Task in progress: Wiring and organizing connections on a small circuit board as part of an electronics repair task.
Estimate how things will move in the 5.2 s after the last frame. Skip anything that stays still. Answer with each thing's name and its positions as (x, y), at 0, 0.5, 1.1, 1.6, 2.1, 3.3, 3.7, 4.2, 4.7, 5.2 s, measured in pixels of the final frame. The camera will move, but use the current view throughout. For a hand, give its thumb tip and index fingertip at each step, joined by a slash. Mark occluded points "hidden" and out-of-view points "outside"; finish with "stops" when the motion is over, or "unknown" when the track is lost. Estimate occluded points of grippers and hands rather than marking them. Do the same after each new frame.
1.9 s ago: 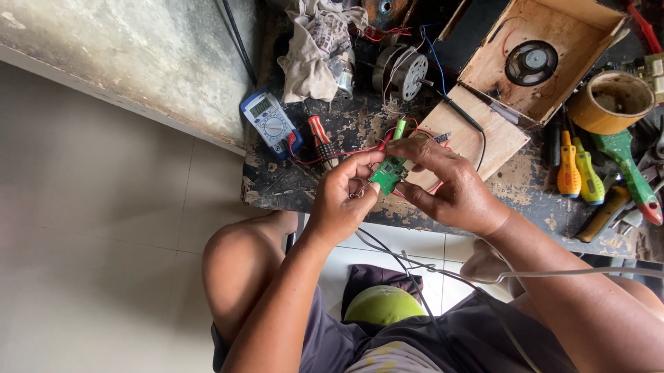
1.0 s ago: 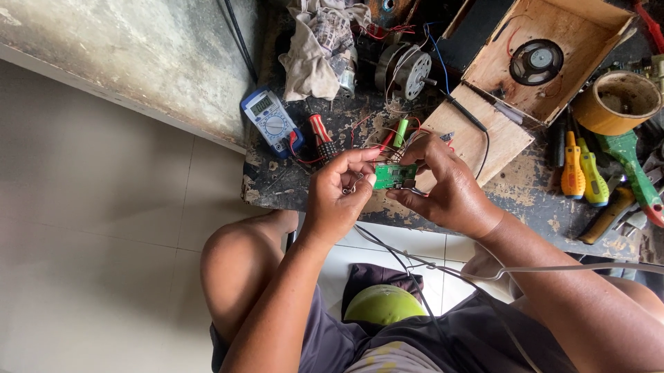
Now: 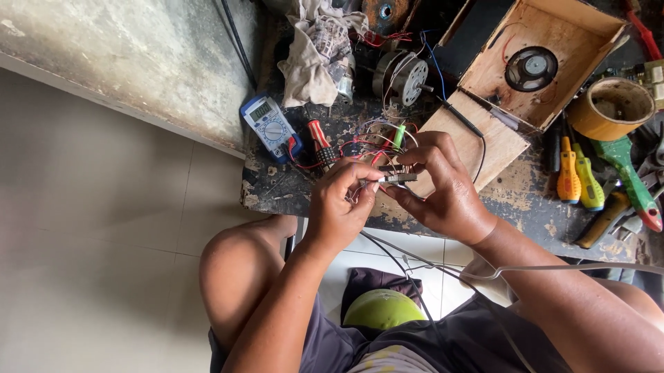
small green circuit board with thin wires: (395, 176) (394, 179) (409, 192) (403, 188) (405, 198) (394, 176) (386, 183) (391, 186) (391, 187) (384, 193)
left hand: (370, 183)/(380, 177) (372, 188)/(385, 186) (387, 194)/(401, 195) (381, 187)/(390, 180) (386, 194)/(392, 185) (380, 184)/(371, 169) (376, 176)/(380, 165) (373, 170)/(378, 179) (392, 183)/(388, 178) (383, 183)/(381, 183)
right hand: (387, 185)/(400, 160) (395, 182)/(393, 170) (414, 160)/(418, 168) (423, 152)/(425, 155) (424, 155)/(428, 155) (408, 164)/(410, 158) (398, 174)/(400, 167) (398, 174)/(394, 171) (393, 178)/(391, 175) (427, 151)/(422, 150)

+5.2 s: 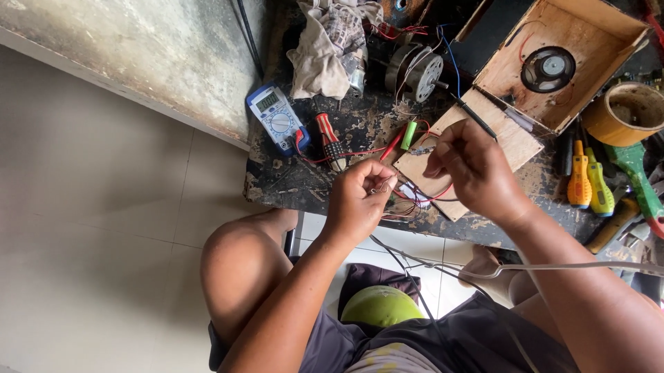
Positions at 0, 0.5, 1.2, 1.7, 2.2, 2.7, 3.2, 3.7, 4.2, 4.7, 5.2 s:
left hand: (393, 181)/(392, 180) (402, 189)/(401, 183) (400, 183)/(396, 179) (397, 189)/(401, 183) (391, 176)/(391, 176) (404, 182)/(404, 180) (406, 179)/(405, 179) (405, 180)/(404, 181) (402, 177)/(402, 178) (404, 176)/(404, 176) (398, 180)/(399, 181)
right hand: (441, 150)/(435, 148) (411, 181)/(406, 174) (420, 177)/(415, 174) (409, 176)/(400, 174) (409, 183)/(410, 175) (414, 183)/(414, 183) (414, 180)/(410, 187) (411, 184)/(411, 186) (415, 182)/(418, 172) (413, 179)/(409, 181) (411, 177)/(412, 180)

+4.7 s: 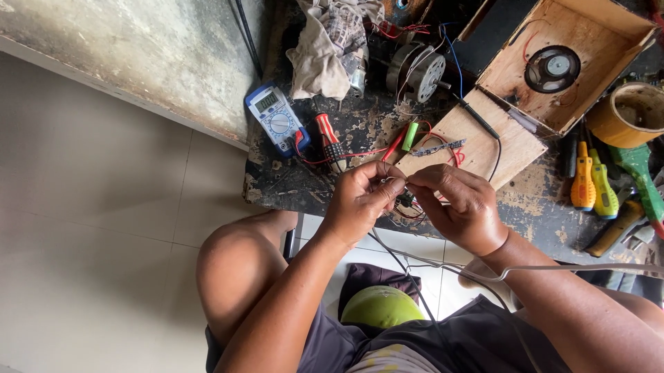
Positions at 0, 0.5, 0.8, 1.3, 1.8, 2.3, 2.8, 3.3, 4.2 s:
right hand: (415, 182)/(411, 184) (413, 179)/(414, 182) (416, 176)/(410, 198) (414, 186)/(414, 181) (414, 187)/(413, 187) (414, 184)/(418, 186) (425, 182)/(414, 187) (414, 180)/(411, 181) (408, 180)/(406, 182)

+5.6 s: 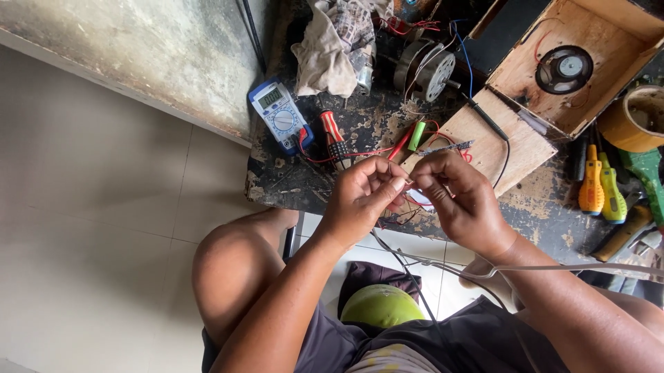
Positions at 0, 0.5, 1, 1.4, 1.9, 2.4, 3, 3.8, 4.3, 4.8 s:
small green circuit board with thin wires: (399, 200) (397, 184) (397, 192) (408, 190) (406, 194) (406, 195) (406, 195) (401, 193) stops
left hand: (403, 181)/(405, 179) (382, 171)/(389, 167) (391, 172)/(393, 163) (403, 183)/(398, 179) (401, 191)/(404, 189) (402, 191)/(408, 189) (400, 191)/(405, 190) (397, 187)/(401, 181) (400, 194)/(406, 189) (398, 191)/(402, 189)
right hand: (419, 173)/(414, 179) (404, 192)/(401, 170) (402, 193)/(400, 192) (426, 174)/(429, 175) (414, 182)/(408, 180) (416, 185)/(415, 183) (421, 186)/(416, 188) (430, 178)/(422, 179) (417, 187)/(408, 188) (410, 189)/(408, 187)

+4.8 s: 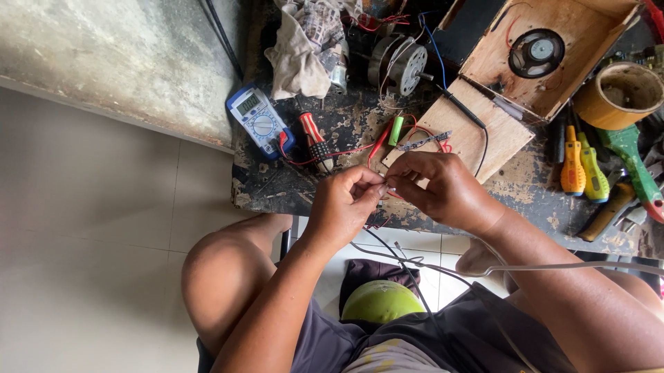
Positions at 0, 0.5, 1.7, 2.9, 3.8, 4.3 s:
small green circuit board with thin wires: (382, 194) (382, 196) (386, 191) (391, 187) (389, 179) (391, 177)
grey power cable: (388, 256) (390, 252) (396, 251) (399, 241) (392, 243) (392, 246)
left hand: (380, 187)/(384, 184) (377, 186)/(381, 184) (378, 183)/(383, 184) (379, 187)/(380, 182) (350, 154)/(347, 151) (355, 155)/(352, 150)
right hand: (390, 183)/(388, 182) (394, 179)/(389, 177) (397, 176)/(394, 186) (406, 159)/(398, 146) (407, 159)/(403, 156) (411, 159)/(405, 157)

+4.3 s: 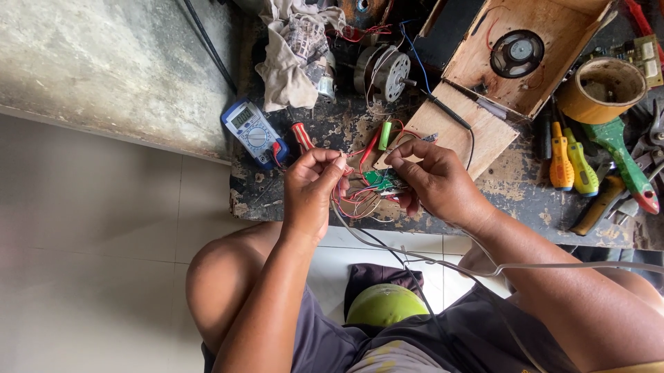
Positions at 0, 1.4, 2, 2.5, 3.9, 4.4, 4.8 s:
left hand: (343, 161)/(341, 157) (374, 187)/(377, 185) (373, 184)/(377, 183) (375, 187)/(378, 187) (374, 190)/(380, 188) (378, 193)/(380, 192) (373, 190)/(376, 188)
right hand: (397, 162)/(392, 161) (387, 177)/(385, 177) (392, 181)/(387, 177) (391, 181)/(391, 178) (391, 183)/(381, 181) (391, 186)/(381, 184) (385, 190)/(382, 186)

